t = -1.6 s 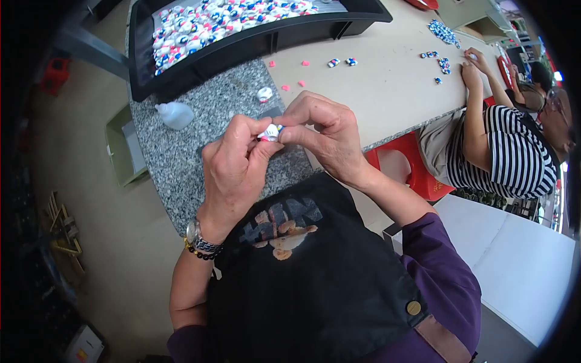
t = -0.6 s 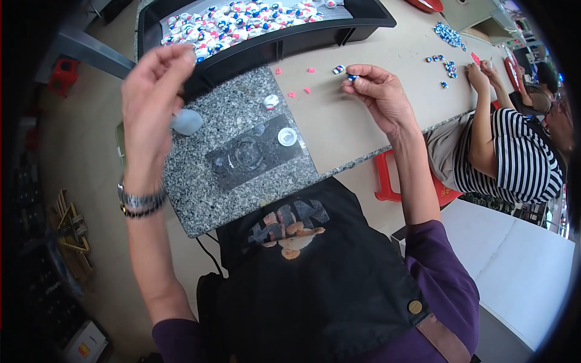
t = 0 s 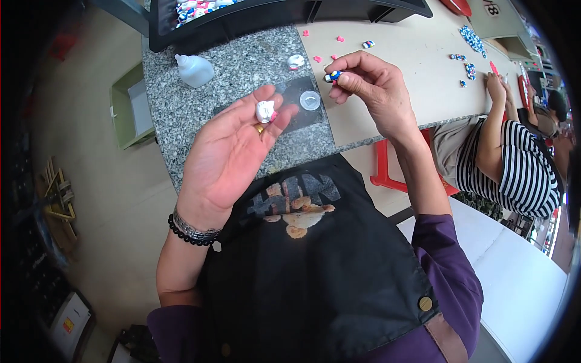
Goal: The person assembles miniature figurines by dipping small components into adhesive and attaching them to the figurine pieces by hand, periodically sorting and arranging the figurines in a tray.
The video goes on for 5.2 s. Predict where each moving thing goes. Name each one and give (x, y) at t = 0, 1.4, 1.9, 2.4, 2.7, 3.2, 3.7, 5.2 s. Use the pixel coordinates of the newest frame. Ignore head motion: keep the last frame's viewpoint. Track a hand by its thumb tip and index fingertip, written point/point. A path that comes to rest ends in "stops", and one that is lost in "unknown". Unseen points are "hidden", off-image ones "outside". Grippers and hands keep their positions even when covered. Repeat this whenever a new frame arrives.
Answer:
white and pink figurine: (265, 111) (266, 103) (287, 105) (291, 111) (276, 76) outside hidden hidden
small blue component: (332, 77) (318, 90) (302, 98) (308, 108) (309, 72) hidden hidden hidden
bunch of small blue components: (468, 67) (468, 67) (468, 67) (468, 67) (468, 67) (468, 67) (459, 60) (393, 73)
left hand: (249, 96)/(270, 92) (260, 102)/(280, 90) (289, 109)/(287, 94) (291, 113)/(285, 105) (284, 83)/(286, 47) outside outside (189, 1)/outside
right hand: (338, 74)/(328, 69) (324, 92)/(319, 83) (305, 101)/(303, 92) (303, 112)/(308, 108) (355, 73)/(371, 29) (444, 68)/(469, 70) (445, 56)/(450, 50) outside

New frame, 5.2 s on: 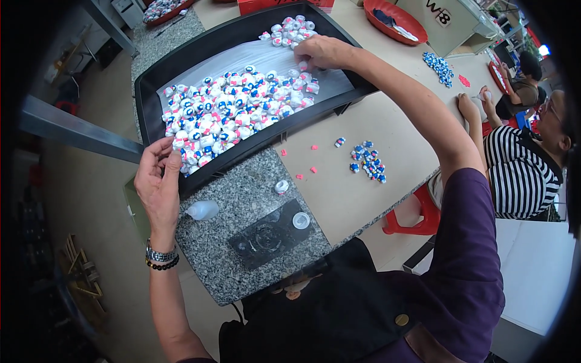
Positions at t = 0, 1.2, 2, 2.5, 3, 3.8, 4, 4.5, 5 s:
small blue component: (340, 142) (340, 142) (340, 142) (340, 142) (340, 142) (342, 139) (325, 179) (307, 215) (305, 221)
handful of white figurines: hidden hidden (296, 72) (287, 70) (250, 237) (265, 237) (258, 237) (259, 248) (262, 247)
left hand: (177, 151)/(171, 138) (177, 159)/(168, 144) (177, 159)/(167, 146) (120, 187)/(122, 156) (220, 207)/(253, 195) (257, 237)/(259, 214) (262, 237)/(262, 213) (245, 238)/(264, 223) (244, 241)/(265, 224)
right hand: (310, 64)/(301, 60) (288, 36)/(292, 46) (301, 79)/(294, 72) (281, 82)/(276, 70) (254, 251)/(253, 230) (339, 144)/(345, 139) (324, 184)/(322, 176) (313, 215)/(309, 210) (314, 217)/(309, 211)

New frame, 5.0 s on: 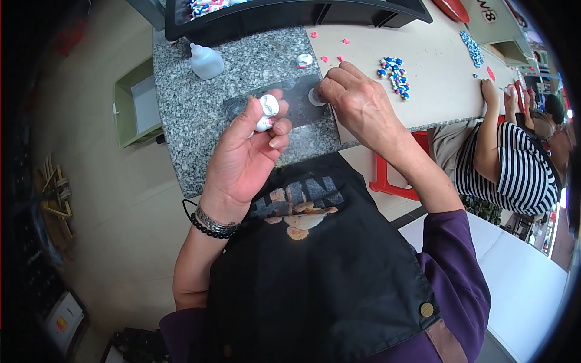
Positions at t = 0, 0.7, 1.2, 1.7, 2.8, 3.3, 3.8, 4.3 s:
small blue component: (328, 96) (329, 94) (315, 113) (311, 73) hidden hidden hidden hidden
handful of white figurines: (266, 113) (288, 108) (289, 119) (293, 94) (300, 100) (291, 104) (285, 94) (277, 99)
small blue component: hidden hidden hidden hidden (384, 73) (353, 72) (344, 82) hidden
left hand: (248, 97)/(278, 90) (293, 99)/(304, 92) (304, 110)/(305, 105) (284, 75)/(300, 67) (297, 80)/(310, 70) (283, 84)/(306, 85) (275, 86)/(301, 85) (277, 90)/(288, 90)
right hand: (333, 104)/(330, 93) (330, 99)/(332, 89) (315, 119)/(325, 111) (312, 84)/(320, 57) (388, 78)/(385, 68) (360, 69)/(349, 62) (348, 79)/(343, 74) (330, 96)/(324, 90)

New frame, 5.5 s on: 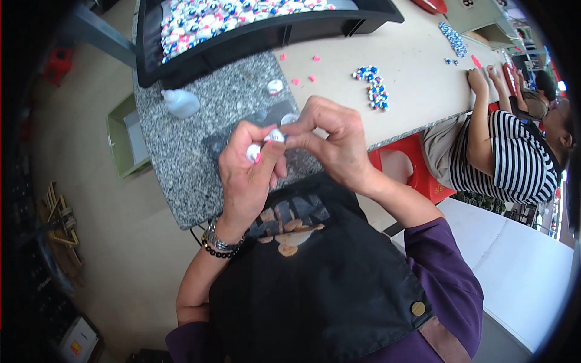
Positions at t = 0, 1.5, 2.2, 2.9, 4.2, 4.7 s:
handful of white figurines: (263, 145) (271, 119) (248, 126) (252, 126) (281, 97) (306, 40)
small blue component: hidden (354, 74) (309, 112) hidden hidden hidden
left hand: (279, 137)/(277, 137) (252, 112)/(285, 106) (234, 118)/(260, 117) (245, 125)/(256, 118) (267, 85)/(294, 81) (322, 32)/(325, 39)
right hand: (287, 141)/(290, 130) (364, 74)/(357, 69) (307, 115)/(300, 102) (309, 121)/(293, 117) (289, 102)/(288, 85) (325, 73)/(331, 5)

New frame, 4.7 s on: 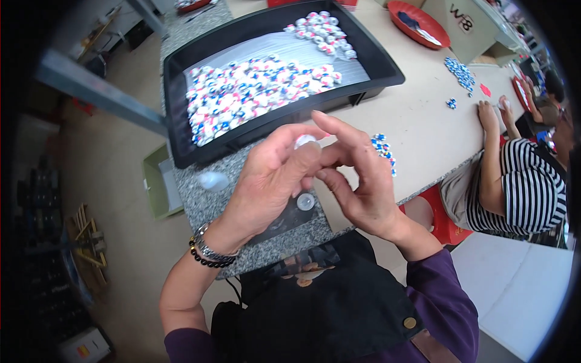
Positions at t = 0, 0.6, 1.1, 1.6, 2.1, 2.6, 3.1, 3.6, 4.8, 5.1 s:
bunch of small blue components: (383, 151) (383, 151) (380, 150) (381, 156) (383, 163) stops
handful of white figurines: (306, 143) (210, 70) hidden hidden hidden hidden hidden hidden hidden hidden
handful of white figurines: hidden hidden hidden hidden hidden (331, 51) (332, 56) (335, 43) (298, 229) (295, 229)
left hand: (316, 141)/(324, 134) (215, 68)/(202, 67) (200, 89)/(194, 80) (236, 125)/(239, 109) (296, 190)/(301, 175) (300, 200)/(306, 187) (306, 210)/(312, 193) (312, 212)/(319, 194) (292, 206)/(310, 203) (277, 205)/(301, 201)
right hand: (325, 167)/(321, 113) (395, 140)/(398, 115) (367, 164)/(379, 134) (369, 159)/(374, 150) (347, 43)/(341, 37) (328, 59)/(323, 45) (331, 63)/(328, 52) (335, 51)/(331, 40) (374, 146)/(370, 139) (362, 144)/(358, 135)

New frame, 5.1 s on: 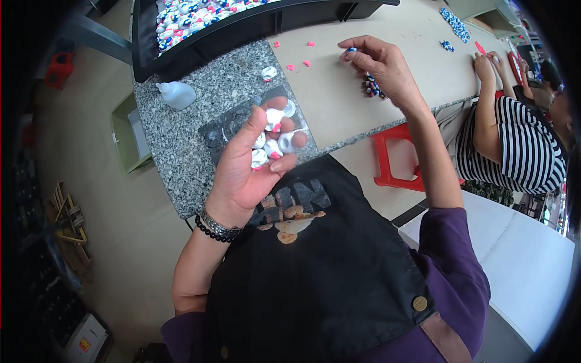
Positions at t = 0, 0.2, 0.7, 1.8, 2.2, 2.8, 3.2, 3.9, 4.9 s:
handful of white figurines: (273, 139) (276, 141) (264, 138) (249, 132) (258, 127) (253, 113) (254, 108) (251, 115) (234, 126)
small blue component: (350, 53) (335, 61) (309, 81) (287, 97) (281, 116) (281, 99) hidden hidden hidden
small blue component: hidden hidden hidden (362, 56) (362, 56) (362, 56) (362, 56) hidden (300, 96)
left hand: (250, 108)/(280, 105) (250, 110)/(285, 106) (249, 111)/(277, 100) (249, 118)/(258, 111) (271, 123)/(267, 118) (277, 111)/(262, 101) (271, 107)/(272, 83) (267, 109)/(272, 81) (225, 98)/(247, 91)
right hand: (351, 56)/(346, 47) (340, 60)/(330, 57) (310, 88)/(307, 74) (294, 99)/(290, 93) (286, 116)/(287, 108) (284, 102)/(290, 93) outside (365, 51)/(368, 48) (299, 104)/(299, 93)

